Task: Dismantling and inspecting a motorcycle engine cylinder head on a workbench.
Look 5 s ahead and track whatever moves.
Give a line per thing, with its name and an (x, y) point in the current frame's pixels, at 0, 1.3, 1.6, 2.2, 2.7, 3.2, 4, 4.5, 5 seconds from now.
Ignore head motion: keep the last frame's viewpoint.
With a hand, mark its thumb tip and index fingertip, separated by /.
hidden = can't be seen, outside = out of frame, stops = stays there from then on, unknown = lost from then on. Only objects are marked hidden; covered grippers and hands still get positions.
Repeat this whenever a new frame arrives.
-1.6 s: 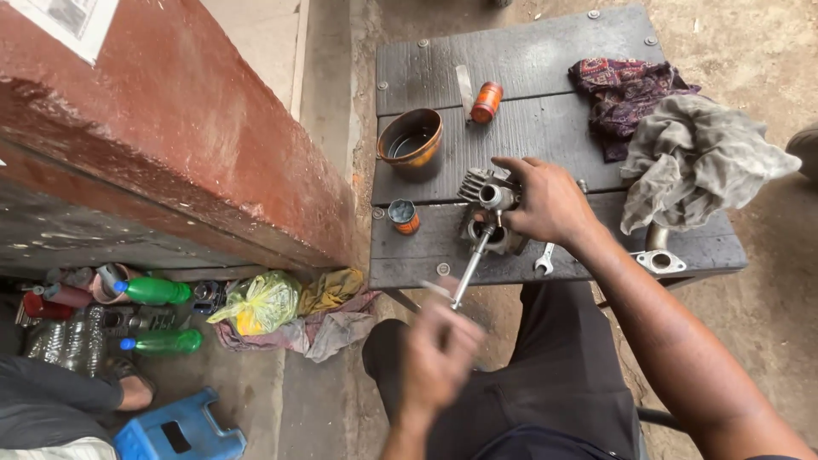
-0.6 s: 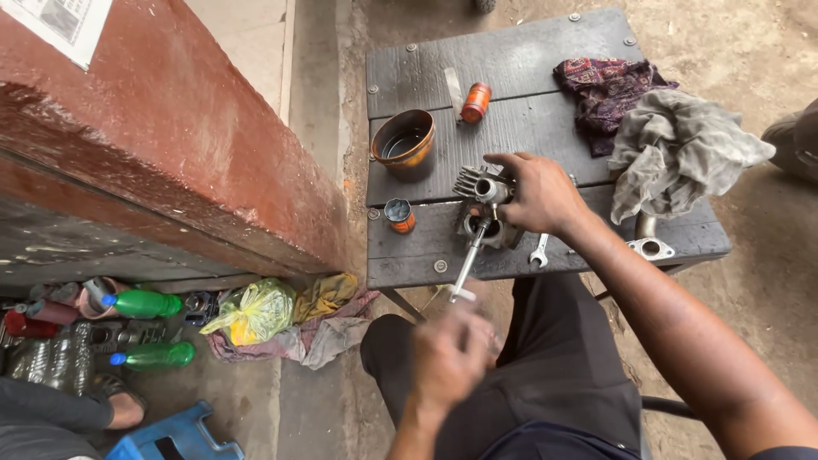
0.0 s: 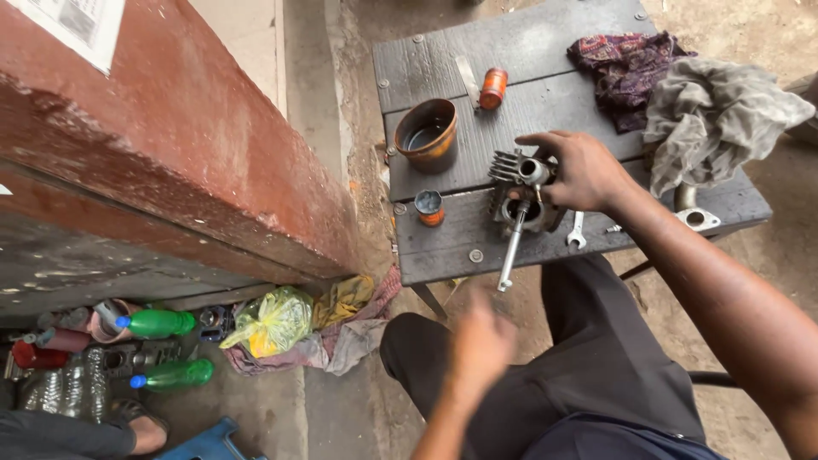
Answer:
left hand: (501, 319)/(476, 281) (518, 292)/(484, 259) (513, 289)/(485, 263) (564, 322)/(551, 285) (508, 291)/(491, 262) (530, 306)/(518, 282) (555, 325)/(547, 305) (490, 291)/(481, 262) (542, 322)/(529, 298)

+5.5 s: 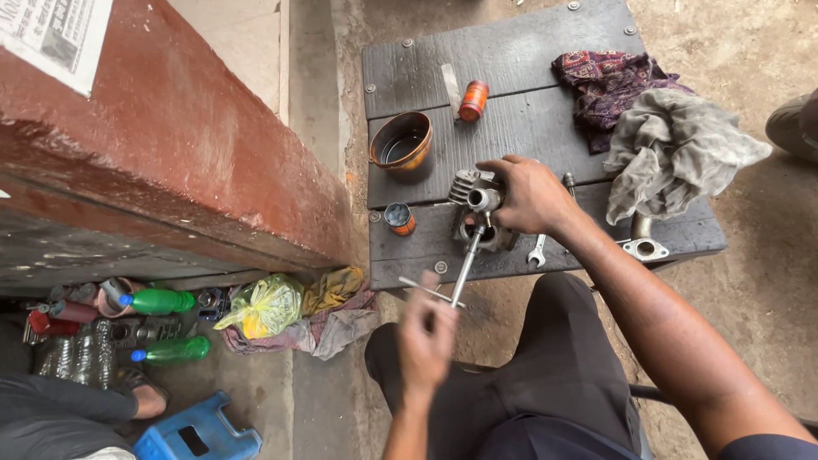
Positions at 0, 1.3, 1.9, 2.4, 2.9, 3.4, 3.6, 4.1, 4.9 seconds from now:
left hand: (454, 311)/(445, 287) (502, 355)/(504, 313) (465, 325)/(456, 306) (493, 337)/(486, 302) (436, 306)/(421, 279) (485, 340)/(477, 293) (451, 315)/(437, 286) (499, 343)/(487, 318) (459, 316)/(444, 290)
right hand: (473, 225)/(484, 166) (488, 214)/(480, 154) (488, 213)/(479, 157) (480, 218)/(480, 163) (483, 221)/(482, 167) (473, 219)/(480, 162) (470, 222)/(481, 163) (472, 218)/(477, 155) (480, 217)/(484, 159)

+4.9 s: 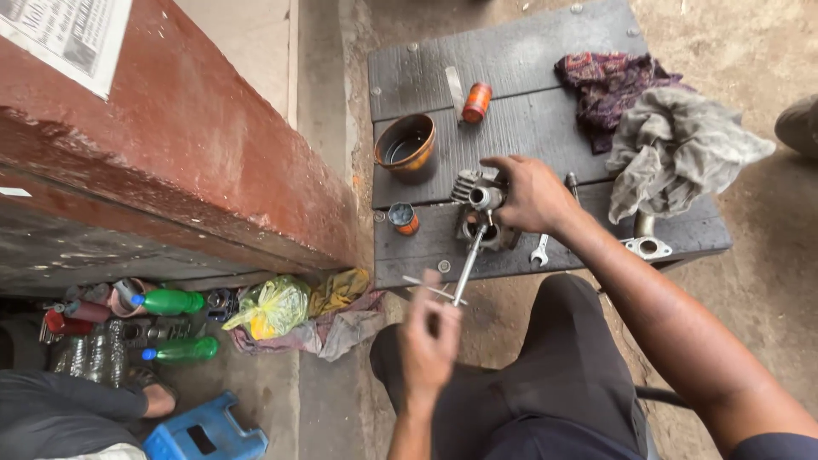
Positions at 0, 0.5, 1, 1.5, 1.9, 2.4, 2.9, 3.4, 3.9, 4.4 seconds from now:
left hand: (462, 316)/(447, 289) (482, 329)/(474, 303) (485, 325)/(476, 302) (473, 318)/(452, 286) (489, 336)/(471, 294) (484, 327)/(470, 278) (443, 305)/(424, 271) (509, 361)/(503, 315) (451, 309)/(447, 307) (476, 331)/(464, 310)

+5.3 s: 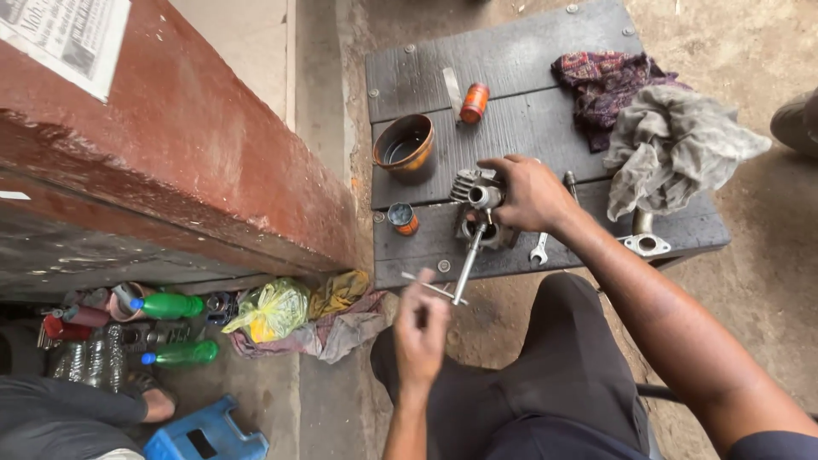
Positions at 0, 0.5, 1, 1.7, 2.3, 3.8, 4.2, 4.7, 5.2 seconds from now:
left hand: (459, 311)/(457, 291) (470, 320)/(457, 309) (495, 337)/(490, 292) (506, 353)/(496, 301) (490, 331)/(483, 307) (491, 332)/(487, 292) (466, 321)/(454, 279) (458, 319)/(449, 283) (498, 338)/(492, 299)

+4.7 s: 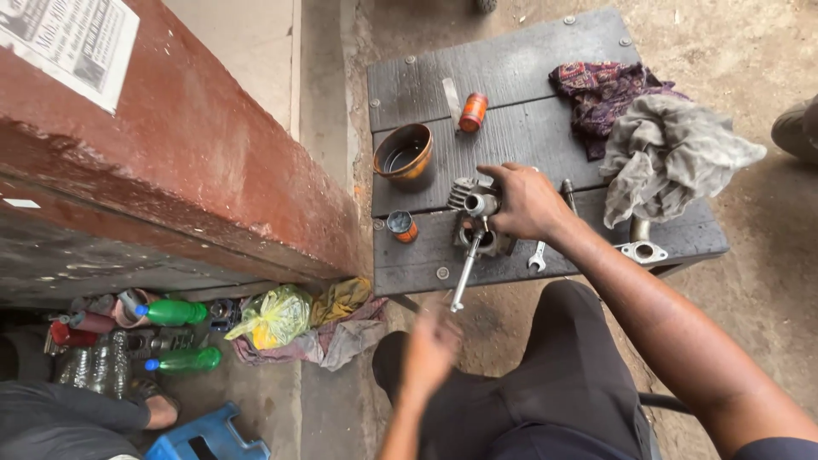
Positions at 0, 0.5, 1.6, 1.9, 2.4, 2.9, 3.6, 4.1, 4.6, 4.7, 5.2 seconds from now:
left hand: (458, 328)/(449, 293) (498, 348)/(491, 309) (489, 339)/(488, 316) (492, 349)/(488, 316) (449, 319)/(444, 297) (469, 319)/(460, 294) (472, 321)/(466, 293) (504, 343)/(500, 309) (450, 316)/(438, 282) (480, 336)/(469, 300) (490, 339)/(485, 319)
right hand: (488, 220)/(484, 165) (482, 221)/(485, 163) (475, 225)/(488, 153) (483, 221)/(484, 164) (476, 224)/(481, 165) (479, 220)/(492, 162) (494, 218)/(504, 192) stops

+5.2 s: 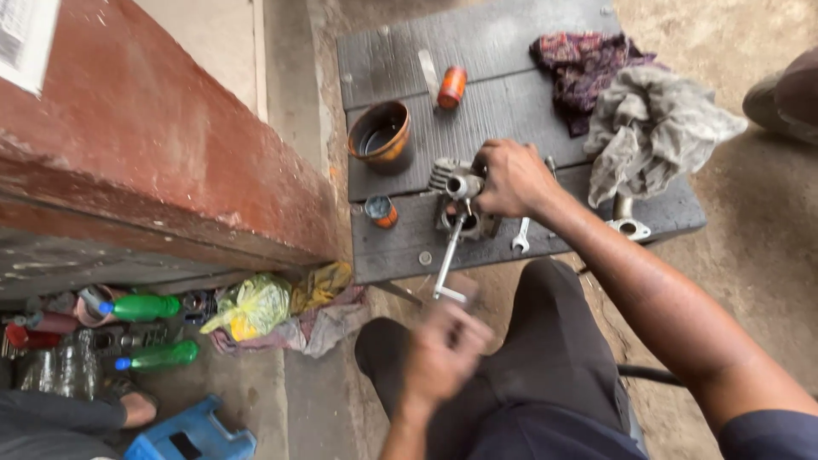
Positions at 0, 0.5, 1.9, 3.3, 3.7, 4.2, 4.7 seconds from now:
left hand: (476, 327)/(470, 306) (436, 303)/(420, 276) (438, 309)/(421, 274) (455, 315)/(450, 314) (416, 300)/(402, 273) (472, 333)/(467, 308) (437, 305)/(428, 272)

